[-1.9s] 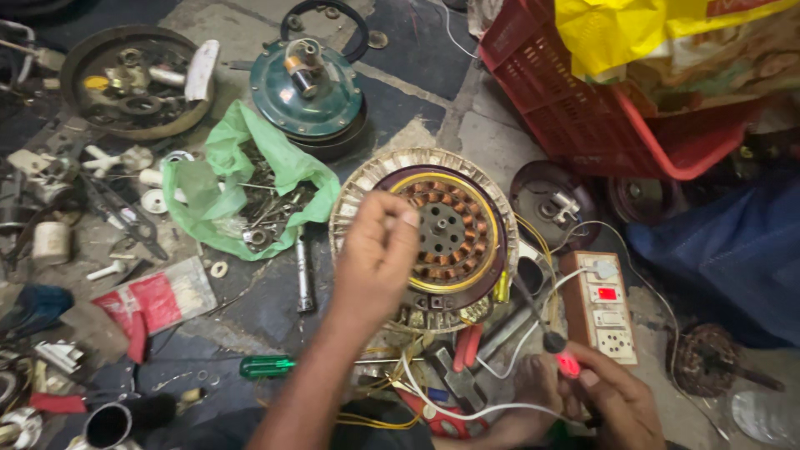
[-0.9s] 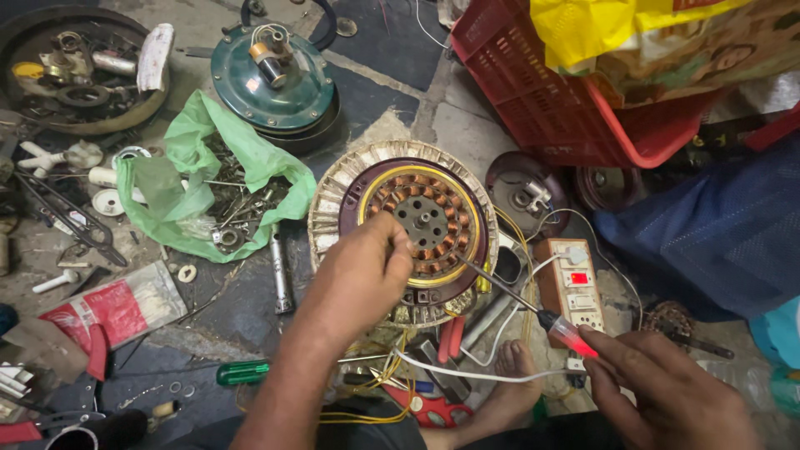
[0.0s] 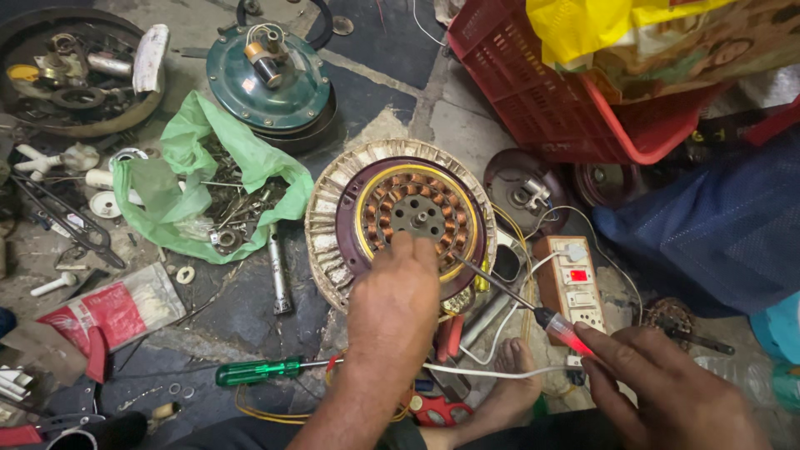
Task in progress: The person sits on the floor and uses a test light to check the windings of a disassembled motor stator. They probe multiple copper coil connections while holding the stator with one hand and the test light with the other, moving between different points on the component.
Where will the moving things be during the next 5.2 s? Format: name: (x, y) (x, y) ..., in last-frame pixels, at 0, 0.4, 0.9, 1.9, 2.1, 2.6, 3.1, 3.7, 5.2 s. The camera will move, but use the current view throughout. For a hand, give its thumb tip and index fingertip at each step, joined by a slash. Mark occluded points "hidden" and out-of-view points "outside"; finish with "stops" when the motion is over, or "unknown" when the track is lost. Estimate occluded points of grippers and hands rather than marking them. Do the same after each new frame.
left hand: (417, 279)/(417, 262) (434, 286)/(434, 270) (433, 283)/(432, 271) (447, 276)/(434, 273) (447, 276)/(434, 271) (446, 274)/(434, 271) (448, 278)/(437, 269) (447, 275)/(435, 270) (445, 265)/(436, 266)
right hand: (594, 378)/(586, 334) (606, 375)/(601, 327) (600, 374)/(596, 330) (606, 374)/(602, 329) (599, 374)/(595, 332) stops

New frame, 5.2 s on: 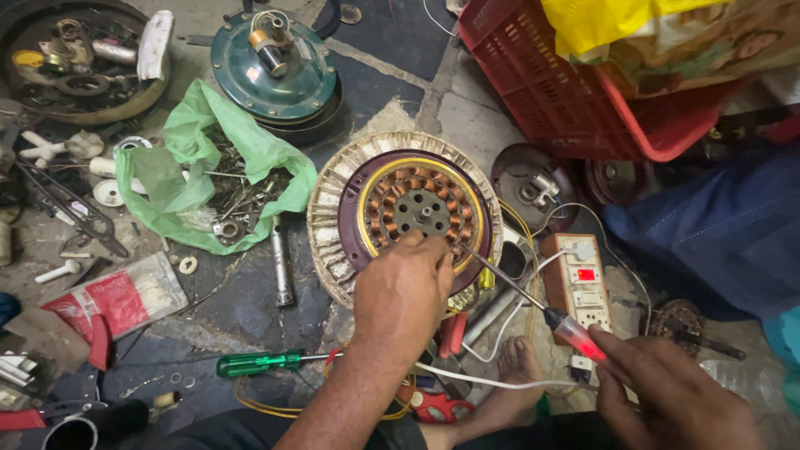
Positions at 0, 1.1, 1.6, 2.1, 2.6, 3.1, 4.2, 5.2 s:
right hand: (604, 375)/(599, 334) (599, 381)/(592, 335) (600, 398)/(584, 347) (614, 379)/(604, 330) (603, 380)/(597, 334) (602, 379)/(596, 336) (603, 384)/(591, 335) (599, 387)/(589, 341)

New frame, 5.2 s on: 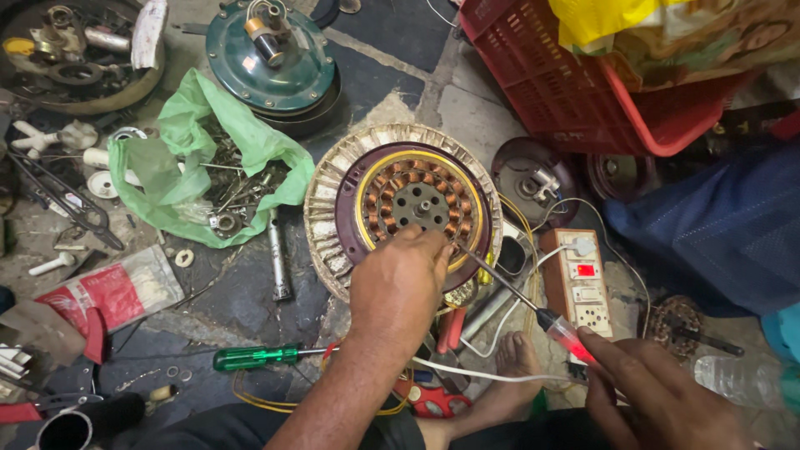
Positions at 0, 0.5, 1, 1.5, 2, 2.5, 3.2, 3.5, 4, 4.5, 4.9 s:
probe tool with red glowing handle: (561, 331) (556, 330) (568, 325) (561, 327) (580, 321) (572, 328) (564, 328) (563, 328) (557, 332) (577, 327) (567, 331)
right hand: (596, 382)/(587, 337) (595, 394)/(581, 333) (603, 375)/(595, 326) (598, 378)/(590, 329) (614, 374)/(608, 326) (608, 376)/(600, 329) (600, 377)/(592, 331) (600, 387)/(585, 332) (595, 394)/(581, 332) (611, 377)/(599, 327) (601, 374)/(591, 328)

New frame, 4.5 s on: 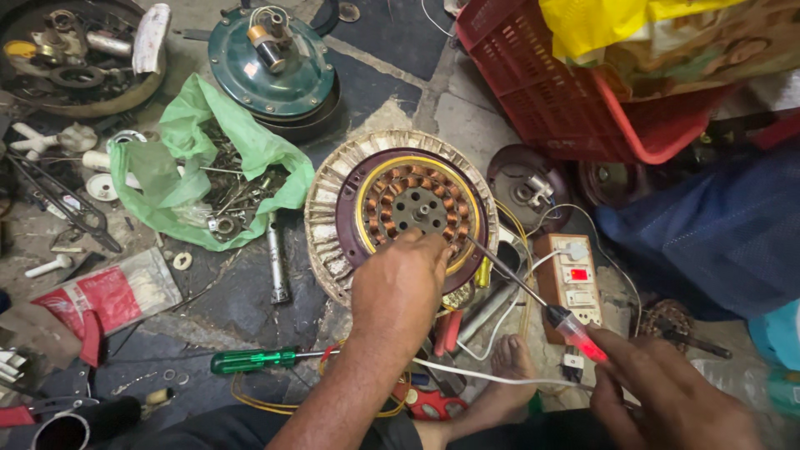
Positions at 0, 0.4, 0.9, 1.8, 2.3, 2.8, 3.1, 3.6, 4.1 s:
probe tool with red glowing handle: (571, 329) (562, 333) (558, 332) (558, 331) (601, 334) (571, 265) (549, 239) (538, 244) (525, 191)
right hand: (604, 378)/(593, 329) (595, 375)/(585, 330) (591, 380)/(581, 332) (592, 382)/(584, 329) (597, 361)/(602, 336) (573, 287)/(571, 282) (550, 250)/(555, 248) (537, 251)/(548, 246) (525, 190)/(533, 191)

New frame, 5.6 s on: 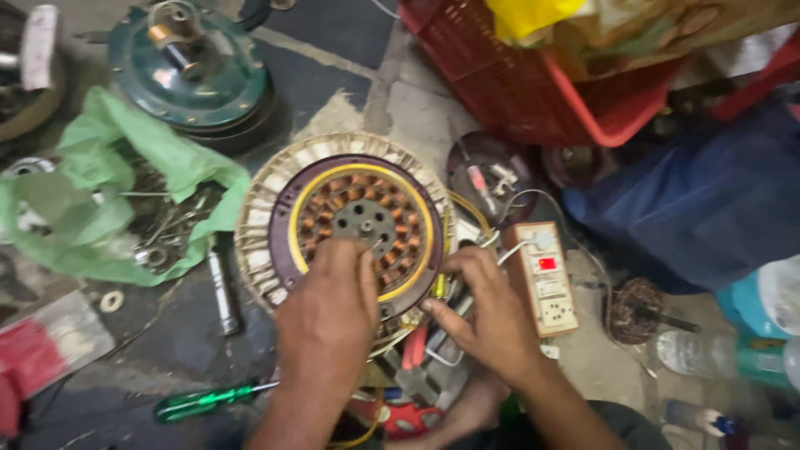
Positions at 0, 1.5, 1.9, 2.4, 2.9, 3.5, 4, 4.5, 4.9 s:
yellow tester screwdriver: (440, 286) (486, 218) (479, 221) (483, 212) (477, 223) (479, 218) (475, 226) (470, 244) (469, 246)
left hand: (367, 257)/(360, 253) (368, 262)/(359, 254) (370, 262)/(360, 252) (371, 263)/(362, 253) (359, 223)/(352, 224) (361, 233)/(360, 224) (366, 231)/(361, 224) (372, 236)/(366, 229) (372, 238)/(368, 230)
right hand: (435, 305)/(449, 267) (446, 235)/(447, 231) (433, 250)/(440, 245) (436, 238)/(441, 230) (430, 244)/(429, 239) (433, 254)/(429, 249) (430, 265)/(427, 259) (424, 277)/(417, 266) (425, 281)/(417, 271)

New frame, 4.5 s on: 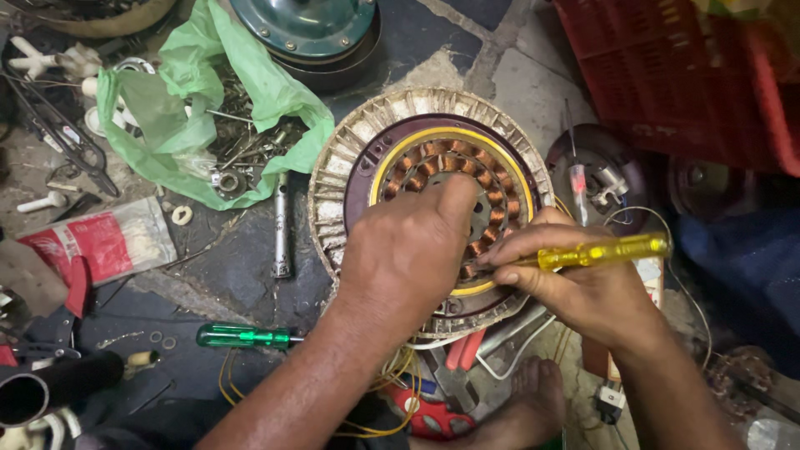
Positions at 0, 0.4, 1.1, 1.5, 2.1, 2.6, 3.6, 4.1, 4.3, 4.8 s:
yellow tester screwdriver: (581, 255) (581, 257) (581, 248) (573, 256) (578, 269) (600, 305) (601, 247) (594, 248) stops
left hand: (457, 215)/(453, 206) (456, 218)/(454, 207) (454, 220)/(455, 205) (454, 218)/(456, 203) (455, 215)/(455, 204) (457, 214)/(455, 204) (463, 203)/(456, 196) (453, 201)/(440, 193) (454, 203)/(444, 198) (455, 199)/(444, 192)
right hand: (502, 276)/(497, 262) (503, 281)/(496, 267) (506, 275)/(503, 264) (495, 279)/(493, 263) (624, 246)/(599, 201) (646, 210)/(587, 212) (537, 256)/(524, 251) (532, 255)/(521, 244) (524, 263)/(516, 255) (522, 269)/(517, 260)

